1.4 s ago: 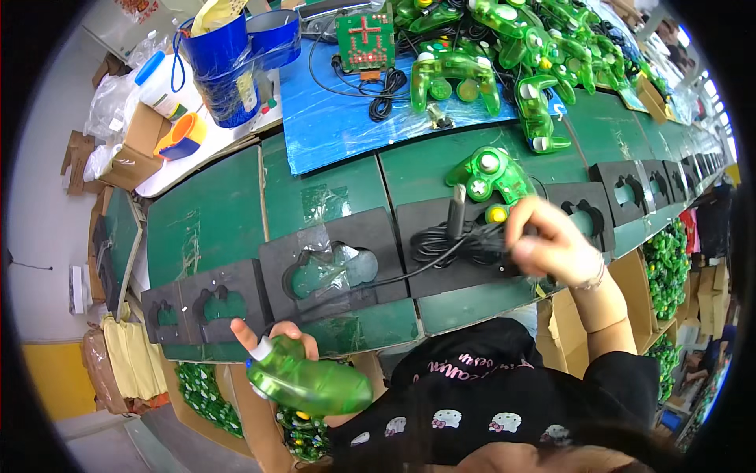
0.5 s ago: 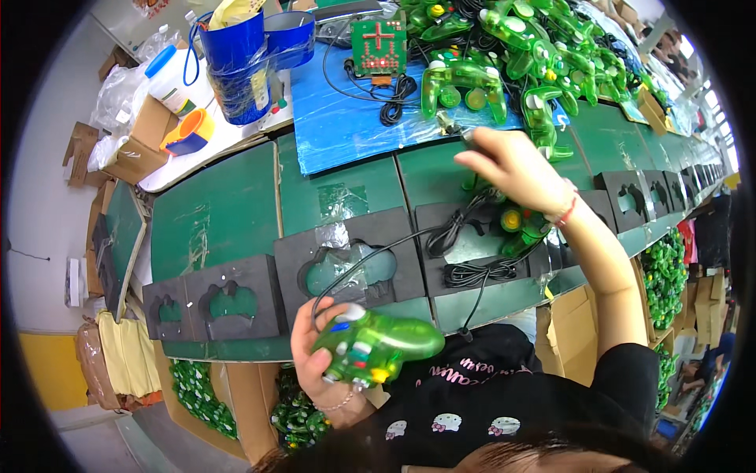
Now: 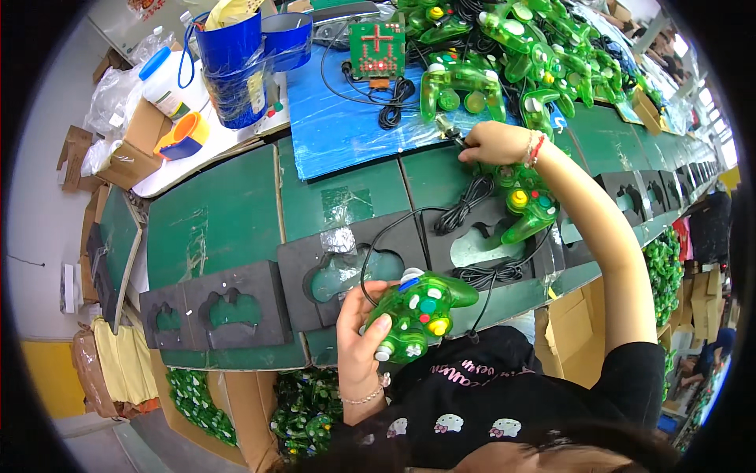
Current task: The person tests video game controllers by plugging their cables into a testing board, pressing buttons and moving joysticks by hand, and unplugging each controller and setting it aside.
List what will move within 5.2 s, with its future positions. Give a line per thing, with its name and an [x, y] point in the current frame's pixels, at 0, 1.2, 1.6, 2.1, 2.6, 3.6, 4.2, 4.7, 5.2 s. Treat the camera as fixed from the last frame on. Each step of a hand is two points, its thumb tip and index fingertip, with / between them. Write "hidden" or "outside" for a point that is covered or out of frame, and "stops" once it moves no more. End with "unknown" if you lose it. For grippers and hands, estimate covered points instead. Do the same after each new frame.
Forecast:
translucent green wired game controller: [419, 312] [435, 310] [458, 318] [462, 299] [458, 297] [458, 299] [460, 302] [474, 316] [455, 289]
left hand: [388, 318]/[382, 284] [407, 317]/[402, 284] [419, 320]/[420, 288] [384, 330]/[396, 290] [384, 330]/[397, 287] [466, 346]/[400, 285] [472, 352]/[395, 290] [488, 371]/[437, 338] [427, 318]/[391, 274]
right hand: [461, 158]/[478, 158] [453, 159]/[478, 157] [488, 332]/[460, 265] [500, 308]/[491, 258] [490, 313]/[485, 258] [507, 299]/[498, 262] [507, 303]/[497, 251] [489, 340]/[470, 242] [482, 348]/[496, 237]

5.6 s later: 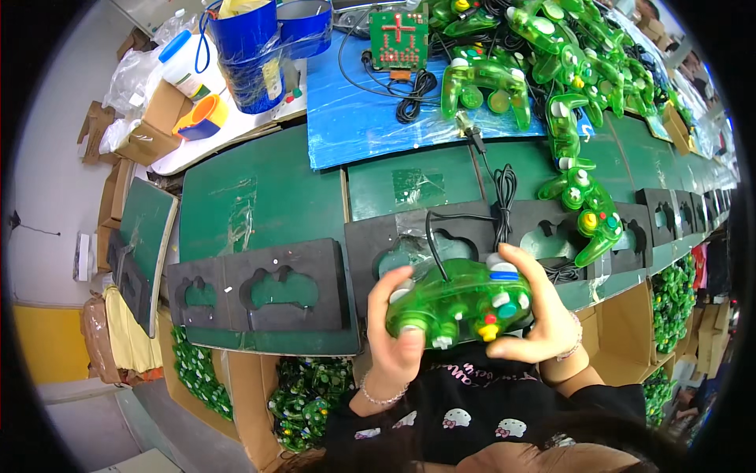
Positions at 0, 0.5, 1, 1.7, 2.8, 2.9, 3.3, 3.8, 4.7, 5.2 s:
translucent green wired game controller: [458, 302] [441, 310] [431, 303] [464, 288] [556, 340] [550, 340] hidden hidden hidden hidden
translucent green wired game controller: [588, 206] [588, 206] [588, 206] [588, 206] [588, 206] [588, 206] [588, 206] [588, 206] [624, 370] [543, 355]
left hand: [426, 334]/[402, 273] [443, 334]/[387, 292] [431, 325]/[377, 289] [463, 306]/[422, 269] [522, 343]/[538, 312] [521, 342]/[536, 310] [511, 333]/[521, 304] [498, 321]/[507, 298] [590, 404]/[627, 341] [489, 366]/[490, 314]
right hand: [488, 358]/[498, 252] [472, 352]/[474, 267] [462, 346]/[459, 272] [479, 165]/[493, 169] [558, 347]/[570, 333] [550, 347]/[562, 334] [543, 338]/[545, 338] [562, 333]/[555, 315] [728, 252]/[720, 244] [710, 139]/[682, 144]

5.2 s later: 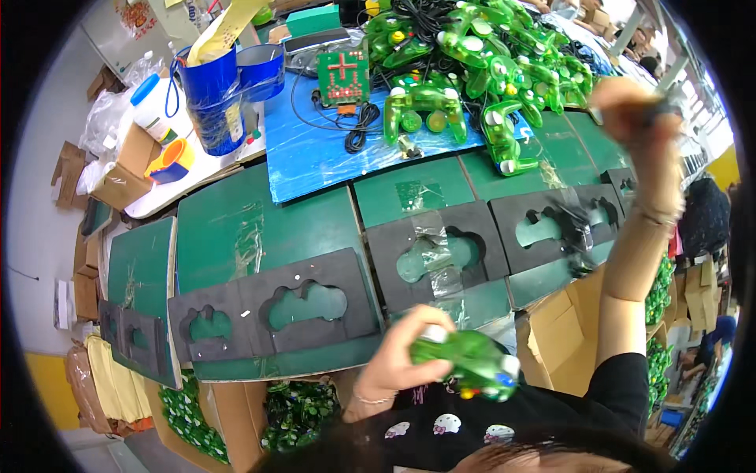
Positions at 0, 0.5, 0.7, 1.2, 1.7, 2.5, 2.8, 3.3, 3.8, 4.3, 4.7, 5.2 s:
translucent green wired game controller: [468, 361] [420, 333] [424, 306] [412, 293] [409, 294] [433, 307] [432, 305] [434, 302] [422, 314] [425, 312] [418, 311] [424, 319]
left hand: [451, 367]/[450, 321] [349, 325]/[364, 296] [357, 306]/[368, 285] [341, 298]/[359, 277] [337, 306]/[357, 285] [365, 298]/[388, 292] [362, 298]/[383, 287] [368, 299]/[378, 278] [355, 308]/[367, 285] [367, 312]/[382, 287] [358, 312]/[375, 288] [383, 334]/[378, 297]
right hand: [659, 128]/[629, 135] [414, 174]/[433, 192] [418, 164]/[429, 184] [414, 154]/[417, 174] [461, 267]/[434, 235] [472, 284]/[451, 261] [470, 290]/[450, 260] [465, 299]/[457, 251] [465, 297]/[450, 268] [451, 284]/[434, 262] [440, 307]/[431, 256] [443, 323]/[433, 255]

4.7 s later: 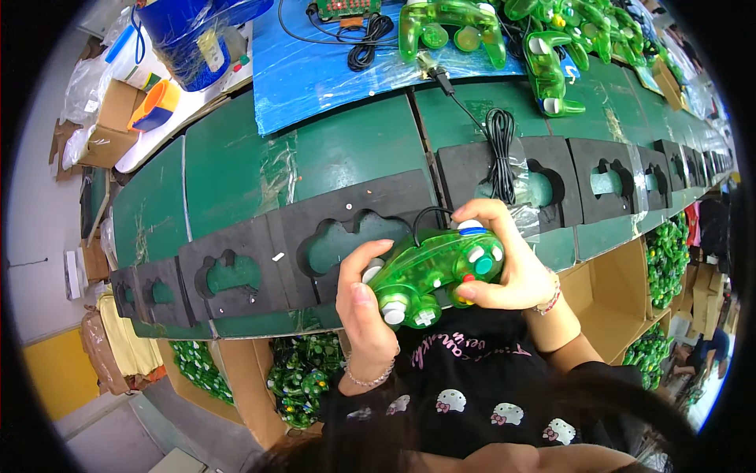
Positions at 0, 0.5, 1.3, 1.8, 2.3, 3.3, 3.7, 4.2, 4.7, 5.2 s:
translucent green wired game controller: [433, 271] [438, 281] [449, 252] [441, 253] [427, 259] [446, 275] [431, 258] [448, 252] [457, 246] [568, 306]
left hand: [351, 284]/[379, 247] [377, 327]/[379, 265] [451, 305]/[395, 263] [437, 299]/[380, 252] [414, 313]/[371, 245] [403, 293]/[397, 236] [390, 276]/[386, 227] [408, 267]/[395, 218] [450, 270]/[409, 221] [523, 340]/[539, 278]
right hand: [462, 286]/[458, 214] [463, 308]/[460, 213] [469, 284]/[485, 186] [473, 296]/[482, 193] [460, 300]/[467, 198] [478, 313]/[479, 222] [477, 234]/[472, 154] [448, 115]/[465, 115] [507, 182]/[519, 180] [583, 312]/[581, 280]

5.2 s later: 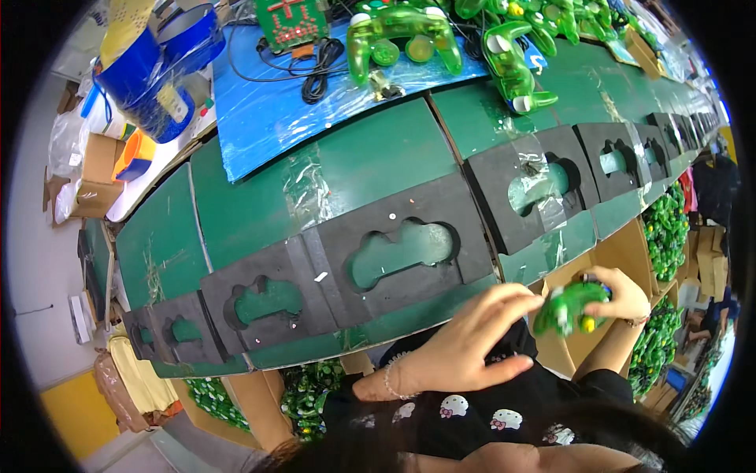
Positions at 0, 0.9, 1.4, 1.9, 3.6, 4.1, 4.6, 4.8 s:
left hand: [522, 358]/[533, 295] [465, 295]/[480, 282] [417, 300]/[427, 288] [444, 296]/[452, 283] [452, 298]/[460, 285] [452, 299]/[461, 286] [455, 298]/[465, 286] [450, 308]/[460, 297]
right hand: [587, 311]/[582, 277] [564, 310]/[554, 304] unknown

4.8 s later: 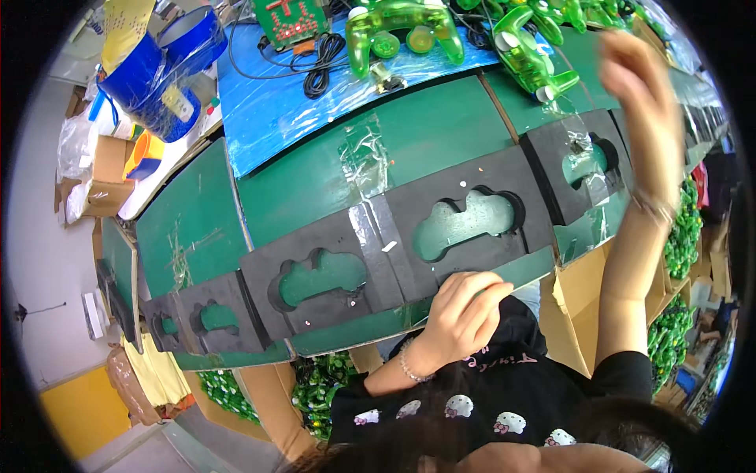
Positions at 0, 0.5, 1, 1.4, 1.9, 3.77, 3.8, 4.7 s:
translucent green wired game controller: [527, 59] [540, 73] [473, 315] [470, 377] [417, 385] [402, 277] [403, 277] [415, 297]
translucent green wired game controller: hidden outside [499, 39] [511, 61] stops
left hand: [493, 298]/[504, 286] [461, 313]/[474, 308] [467, 348]/[428, 247] [443, 406]/[464, 338] [358, 400]/[382, 342] [372, 333]/[335, 260] [376, 333]/[337, 260] [405, 336]/[352, 284]
right hand: [591, 89]/[593, 42] [543, 89]/[540, 71] [522, 348]/[473, 306] [522, 179]/[507, 167] [489, 154]/[486, 152] [405, 91]/[393, 106] [404, 92]/[393, 106] [498, 262]/[456, 241]

